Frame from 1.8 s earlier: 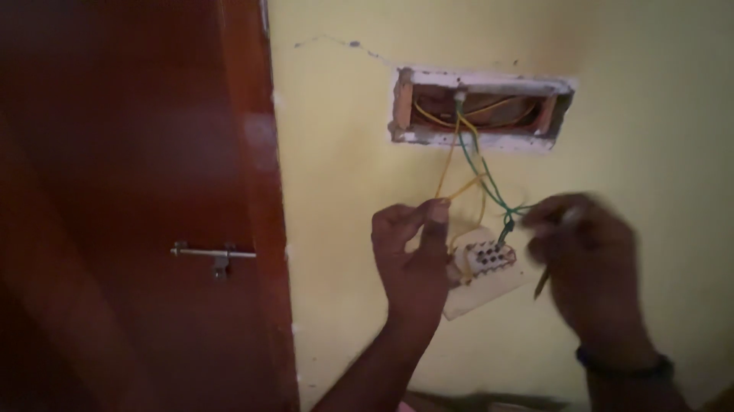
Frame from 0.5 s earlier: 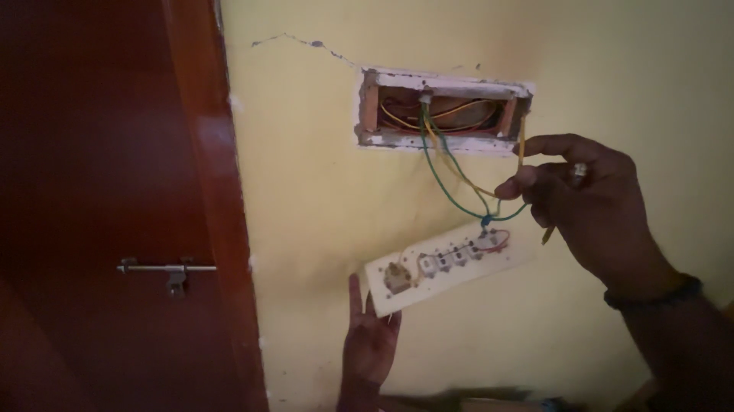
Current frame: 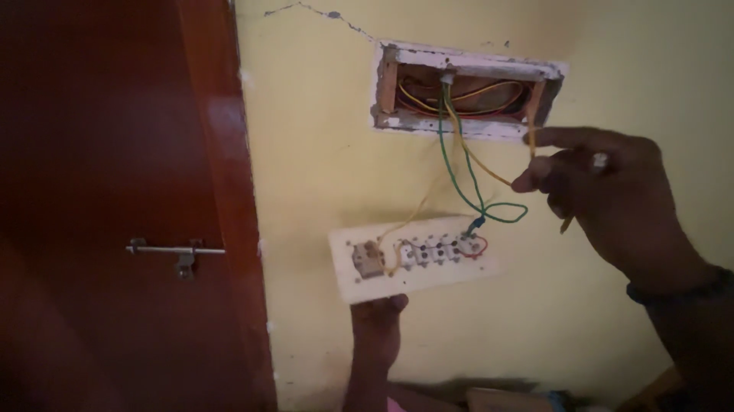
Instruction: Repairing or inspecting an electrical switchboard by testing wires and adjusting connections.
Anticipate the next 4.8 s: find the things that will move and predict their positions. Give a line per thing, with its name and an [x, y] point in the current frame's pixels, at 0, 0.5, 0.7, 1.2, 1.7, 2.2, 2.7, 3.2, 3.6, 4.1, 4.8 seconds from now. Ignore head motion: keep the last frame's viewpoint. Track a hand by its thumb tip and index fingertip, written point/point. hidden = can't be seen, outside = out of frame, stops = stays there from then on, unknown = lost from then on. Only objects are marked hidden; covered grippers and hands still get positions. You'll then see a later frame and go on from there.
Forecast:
white switchboard panel: [413, 259] [393, 233] [390, 231] [385, 222] [388, 223] [393, 219] [396, 211] [400, 209] [402, 228] [416, 245] [429, 250]
yellow tester screwdriver: [585, 191] [499, 205] [494, 208] [524, 166] [535, 159] [537, 153] [475, 203] [464, 201] [503, 192] [516, 202] [485, 209]
yellow wires: [487, 172] [457, 169] [462, 159] [450, 151] [453, 152] [452, 149] [445, 153] [443, 143] [455, 178] [478, 185] [478, 185]
left hand: [411, 293]/[388, 262] [399, 261]/[333, 200] [402, 261]/[336, 196] [408, 255]/[341, 176] [411, 253]/[342, 172] [420, 245]/[347, 162] [423, 236]/[353, 156] [426, 238]/[363, 157] [414, 256]/[357, 180] [405, 274]/[383, 209] [419, 282]/[391, 211]
right hand: [543, 162]/[534, 141] [456, 213]/[455, 192] [461, 204]/[451, 185] [449, 207]/[430, 200] [466, 212]/[429, 194] [462, 207]/[431, 191] [451, 204]/[435, 195] [450, 202]/[430, 195] [464, 199]/[455, 181] [528, 199]/[543, 168] [495, 200]/[513, 167]

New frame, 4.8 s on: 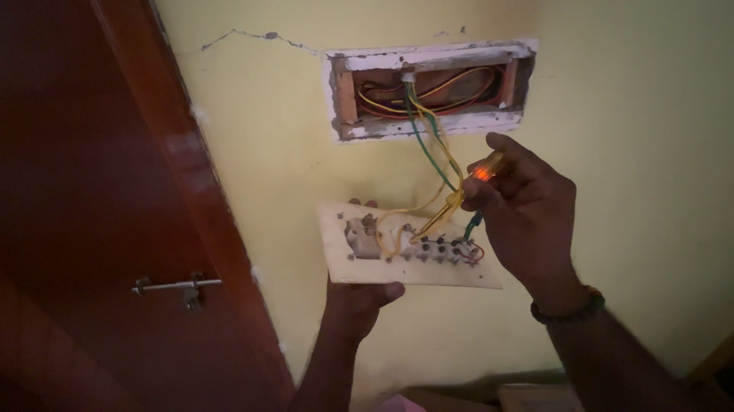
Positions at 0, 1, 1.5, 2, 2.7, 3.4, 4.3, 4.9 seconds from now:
right hand: [469, 182]/[487, 140] [484, 168]/[483, 139] [486, 168]/[477, 146] [483, 164]/[472, 140] [484, 171]/[471, 139] [476, 178]/[468, 135] [466, 176]/[476, 159] [471, 173]/[477, 174]

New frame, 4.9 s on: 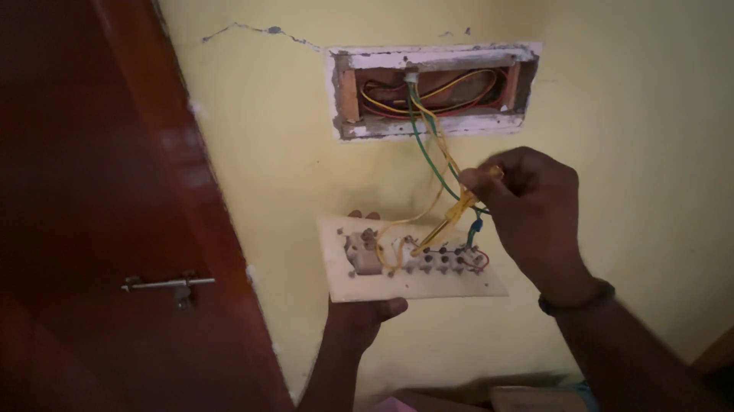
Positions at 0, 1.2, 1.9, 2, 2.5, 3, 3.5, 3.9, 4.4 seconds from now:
white switchboard panel: [407, 261] [379, 260] [367, 283] [362, 284] [345, 287] stops
yellow tester screwdriver: [459, 208] [498, 206] [499, 313] [518, 291] [475, 222] [466, 225] [457, 233] [459, 235] [463, 230]
left hand: [401, 295]/[360, 219] [362, 289]/[339, 235] [334, 315]/[337, 254] [348, 314]/[331, 253] [343, 287]/[323, 234] [351, 294]/[337, 240] [371, 329]/[369, 279] [365, 326]/[369, 260] [346, 299]/[369, 254]
right hand: [472, 176]/[478, 177] [544, 182]/[528, 183] [503, 301]/[504, 269] [516, 284]/[522, 249] [473, 226]/[494, 169] [465, 226]/[481, 173] [468, 218]/[468, 182] [477, 219]/[469, 183] [473, 214]/[468, 175]

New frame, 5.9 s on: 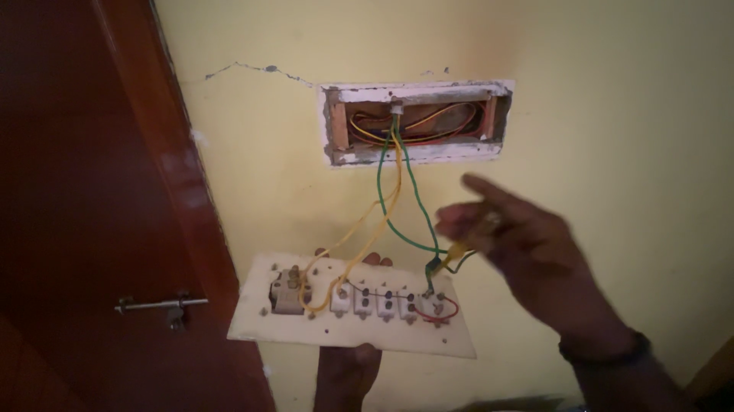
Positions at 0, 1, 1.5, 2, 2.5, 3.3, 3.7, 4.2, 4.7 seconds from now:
white switchboard panel: [352, 306] [330, 300] [280, 295] [340, 333] [363, 312] [403, 319] [414, 311] [440, 358] [440, 358]
yellow tester screwdriver: [464, 244] [456, 256] [517, 203] [509, 234] [499, 252] [532, 250] [535, 250] [514, 289] [540, 323]
green wires: [411, 223] [409, 231] [451, 194] [437, 213] [434, 216] [454, 217] [460, 214] [460, 242] [457, 268]
strip of blue insulation tape: [432, 264] [432, 264] [490, 200] [462, 235] [454, 245] [484, 248] [493, 247] [488, 277] [484, 293]
left hand: [377, 344]/[367, 294] [333, 327]/[320, 265] [285, 324]/[298, 274] [332, 363]/[347, 310] [350, 347]/[350, 314] [373, 306]/[364, 296] [381, 287]/[369, 281] [432, 230]/[416, 236] [437, 200]/[429, 188]
right hand: [481, 234]/[470, 182] [442, 267]/[441, 264] [507, 211]/[505, 209] [480, 249]/[478, 227] [467, 255]/[473, 240] [496, 257]/[497, 253] [501, 257]/[502, 252] [484, 288]/[482, 284] [474, 302]/[484, 303]

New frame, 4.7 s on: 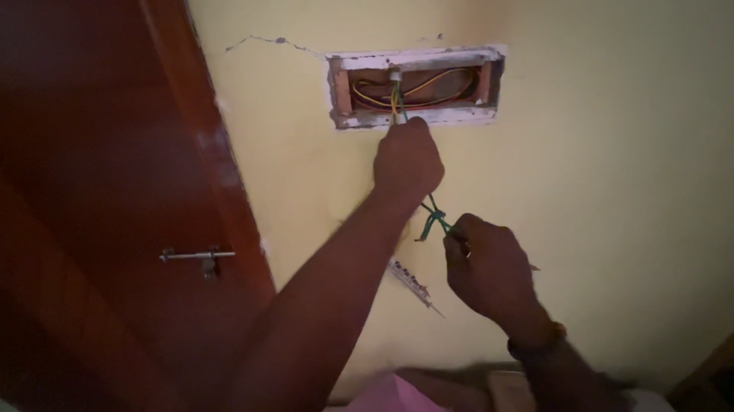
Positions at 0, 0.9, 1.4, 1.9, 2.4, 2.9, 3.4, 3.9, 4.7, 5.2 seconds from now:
yellow tester screwdriver: [505, 259] [544, 308] [505, 277] [489, 281] [485, 237] [503, 233] [496, 209] [480, 280] [575, 296] [580, 311]
green wires: [431, 206] [430, 204] [439, 204] [430, 200] [436, 199] [438, 199] [442, 187] [444, 178] [445, 192] [397, 201]
strip of blue insulation tape: [437, 215] [437, 215] [444, 216] [425, 211] [432, 210] [443, 216] [448, 207] [460, 216] [516, 255] [501, 314]
left hand: [427, 152]/[421, 142] [427, 135]/[424, 132] [439, 162]/[424, 137] [424, 188]/[418, 184] [424, 204]/[423, 206] [437, 173]/[426, 178] [438, 210]/[435, 197] [444, 202]/[449, 194] [444, 225]/[445, 217] [394, 235]/[398, 229]
right hand: [449, 240]/[458, 241] [455, 261]/[461, 272] [476, 263]/[488, 271] [460, 230]/[449, 256] [455, 239]/[448, 238] [461, 240]/[461, 241] [457, 211]/[460, 191] [468, 234]/[469, 232] [540, 274]/[540, 273] [538, 301]/[542, 300]

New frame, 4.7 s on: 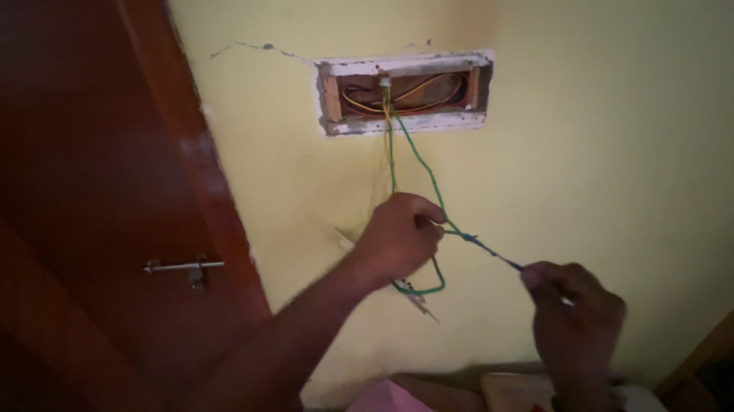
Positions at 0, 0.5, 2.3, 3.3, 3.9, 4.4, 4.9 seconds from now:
yellow tester screwdriver: [568, 302] [572, 315] [481, 291] hidden hidden hidden hidden
red-handled pliers: hidden hidden hidden hidden hidden [487, 309] [483, 248]
green wires: [437, 200] [389, 211] [418, 222] [453, 267] [442, 249] [478, 208] [465, 203]
strip of blue insulation tape: [508, 262] [495, 320] hidden hidden hidden hidden hidden
left hand: [436, 234]/[437, 225] [386, 245]/[390, 239] [461, 399]/[473, 375] [417, 243]/[419, 241] [418, 244]/[417, 241] [465, 217]/[455, 217] [458, 216]/[445, 218]
right hand: [532, 280]/[532, 279] [531, 306]/[534, 304] [420, 243]/[418, 246] outside unknown

